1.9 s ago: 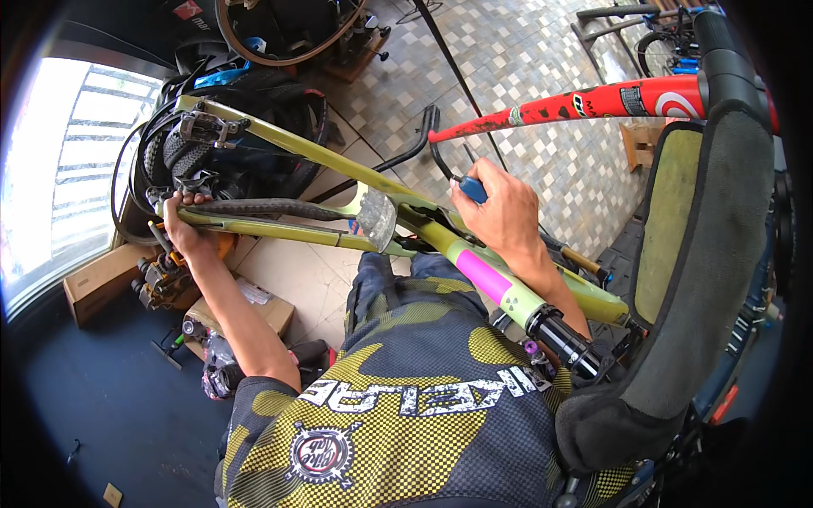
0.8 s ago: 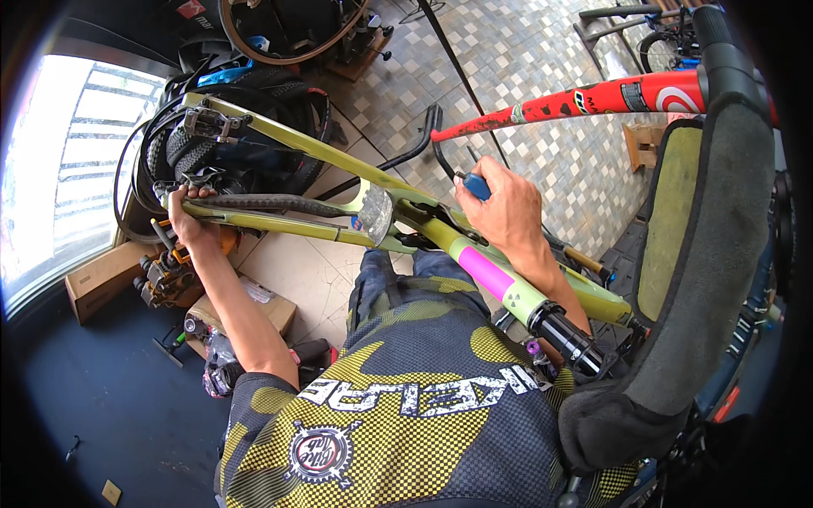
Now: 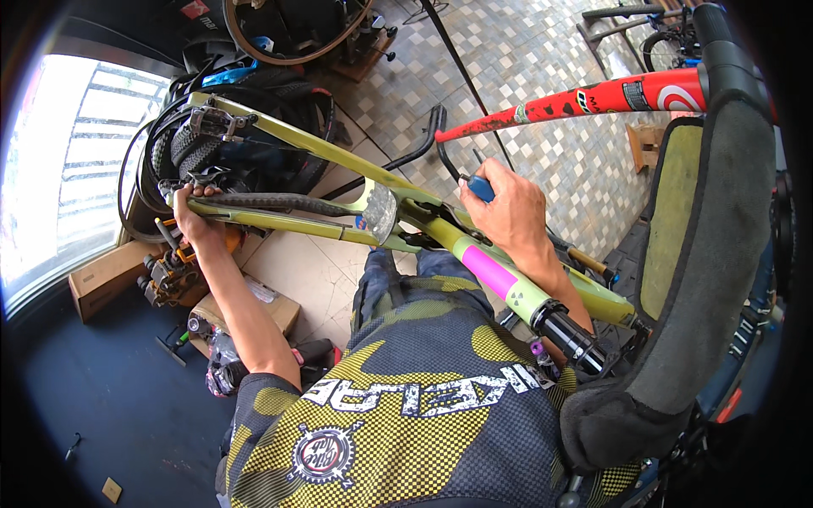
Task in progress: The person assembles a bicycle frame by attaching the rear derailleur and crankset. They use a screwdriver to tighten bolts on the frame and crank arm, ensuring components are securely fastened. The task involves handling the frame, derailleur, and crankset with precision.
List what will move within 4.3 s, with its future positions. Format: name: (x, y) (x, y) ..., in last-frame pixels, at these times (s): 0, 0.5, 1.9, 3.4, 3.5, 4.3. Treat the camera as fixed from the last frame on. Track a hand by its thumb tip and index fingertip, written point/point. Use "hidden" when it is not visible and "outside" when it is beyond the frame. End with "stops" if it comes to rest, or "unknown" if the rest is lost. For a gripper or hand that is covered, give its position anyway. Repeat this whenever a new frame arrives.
blue-handled hex key: (481, 188) (475, 186) (642, 313) (437, 174) (441, 182) (457, 205)
green bicycle frame: (432, 225) (431, 223) (444, 228) (433, 251) (433, 253) (462, 254)
left hand: (185, 185)/(190, 188) (185, 185)/(190, 187) (199, 179)/(205, 184) (181, 217)/(192, 209) (181, 214)/(194, 207) (186, 211)/(201, 214)
right hand: (465, 187)/(483, 184) (460, 188)/(479, 185) (634, 297)/(643, 306) (431, 183)/(422, 184) (433, 189)/(425, 192) (448, 227)/(428, 206)

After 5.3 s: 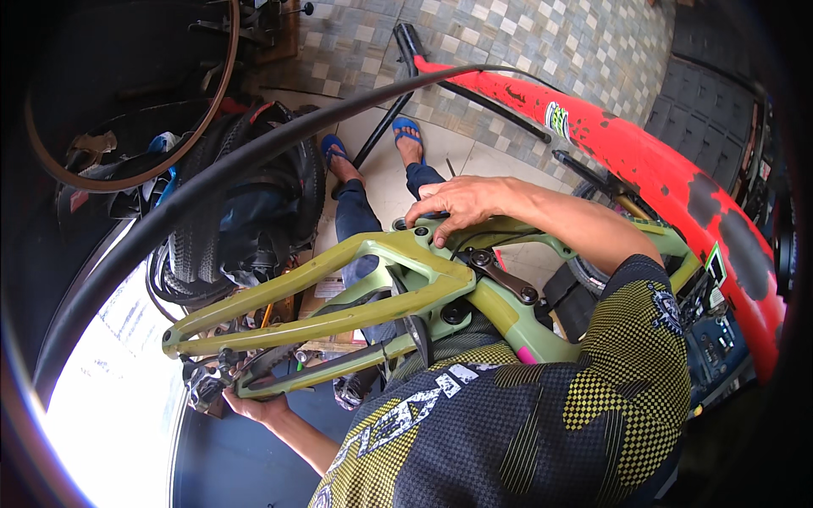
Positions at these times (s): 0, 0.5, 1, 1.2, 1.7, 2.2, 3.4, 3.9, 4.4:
blue-handled hex key: (452, 171) (453, 172) (433, 165) (437, 164) (446, 161) (435, 173) (448, 174) (521, 185) (577, 200)
right hand: (441, 250)/(410, 224) (440, 251)/(410, 226) (456, 249)/(408, 225) (452, 248)/(409, 225) (461, 246)/(420, 220) (453, 246)/(420, 223) (457, 246)/(439, 221) (480, 247)/(489, 231) (512, 277)/(540, 257)

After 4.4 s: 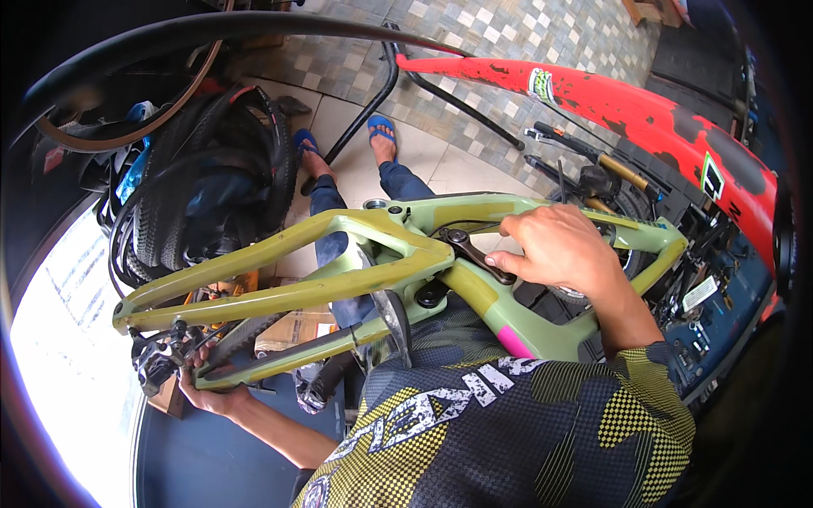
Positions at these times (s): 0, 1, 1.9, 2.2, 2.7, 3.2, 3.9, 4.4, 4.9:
blue-handled hex key: (561, 184) (556, 212) (562, 215) (559, 210) (559, 213) (554, 214) stops
green bicycle frame: (448, 264) (447, 268) (446, 273) (446, 267) (442, 271) (439, 273) stops
right hand: (496, 260)/(523, 242) (518, 223)/(537, 191) (523, 223)/(540, 190) (520, 217)/(537, 184) (519, 219)/(538, 187) (514, 221)/(533, 188) stops

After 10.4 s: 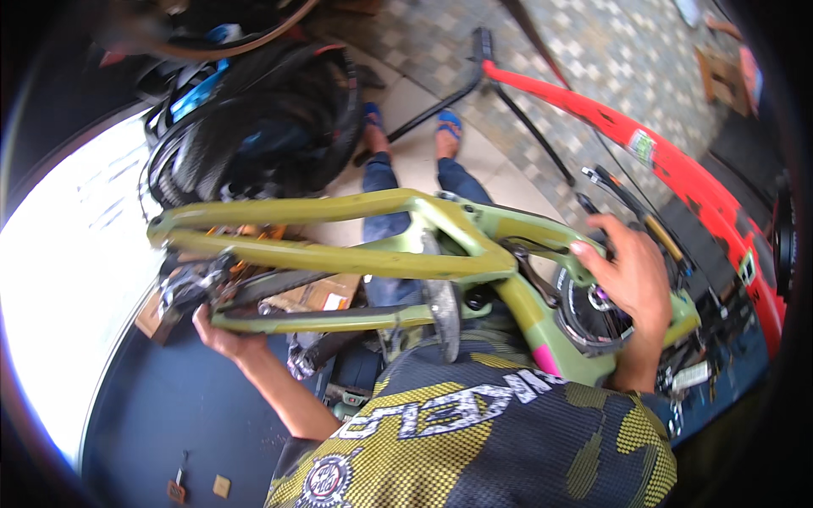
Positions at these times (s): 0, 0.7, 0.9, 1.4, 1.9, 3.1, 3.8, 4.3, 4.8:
blue-handled hex key: (609, 251) (609, 249) (610, 251) (611, 251) (609, 252) (610, 253) hidden hidden (603, 397)
green bicycle frame: (502, 272) (499, 271) (501, 273) (506, 273) (507, 276) (507, 276) (502, 269) (565, 204) (553, 146)
left hand: (202, 301)/(217, 297) (201, 309)/(208, 285) (201, 303)/(213, 291) (199, 304)/(210, 300) (196, 302)/(211, 292) (196, 301)/(212, 290) (199, 296)/(211, 291) (207, 261)/(227, 252) (237, 243)/(263, 184)
right hand: (579, 248)/(595, 223) (579, 245)/(597, 224) (580, 247)/(598, 224) (580, 247)/(598, 222) (579, 248)/(598, 226) (578, 247)/(597, 225) (562, 247)/(581, 211) (211, 217)/(190, 98) (618, 434)/(637, 383)

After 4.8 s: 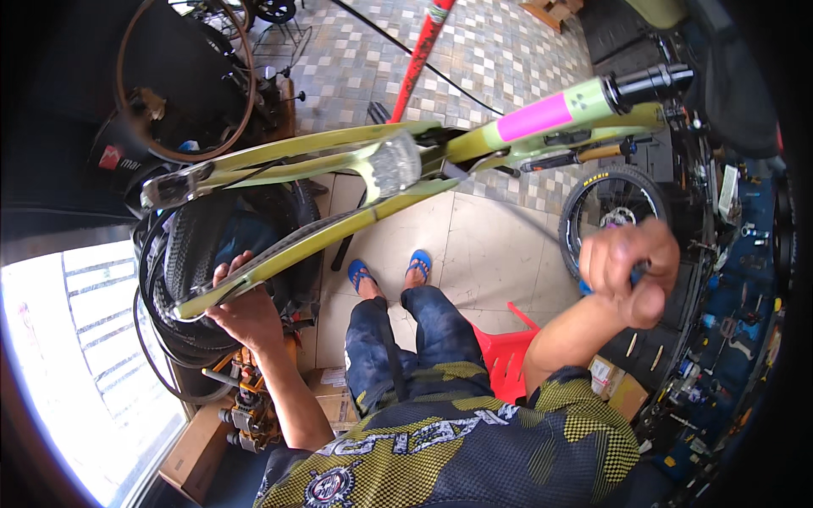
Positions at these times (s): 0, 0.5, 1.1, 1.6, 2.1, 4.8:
blue-handled hex key: (586, 286) (517, 312) (520, 198) (476, 213) (454, 221) (464, 215)
green bicycle frame: (438, 155) (424, 154) (402, 149) (393, 123) (347, 127) (289, 159)
left hand: (207, 311)/(224, 266) (227, 297)/(249, 242) (234, 260)/(236, 242) (260, 245)/(267, 240) (239, 253)/(250, 247) (235, 271)/(238, 274)
right hand: (653, 314)/(607, 236) (515, 266)/(509, 259) (547, 176)/(556, 161) (494, 179)/(495, 178) (455, 203)/(462, 195) unknown

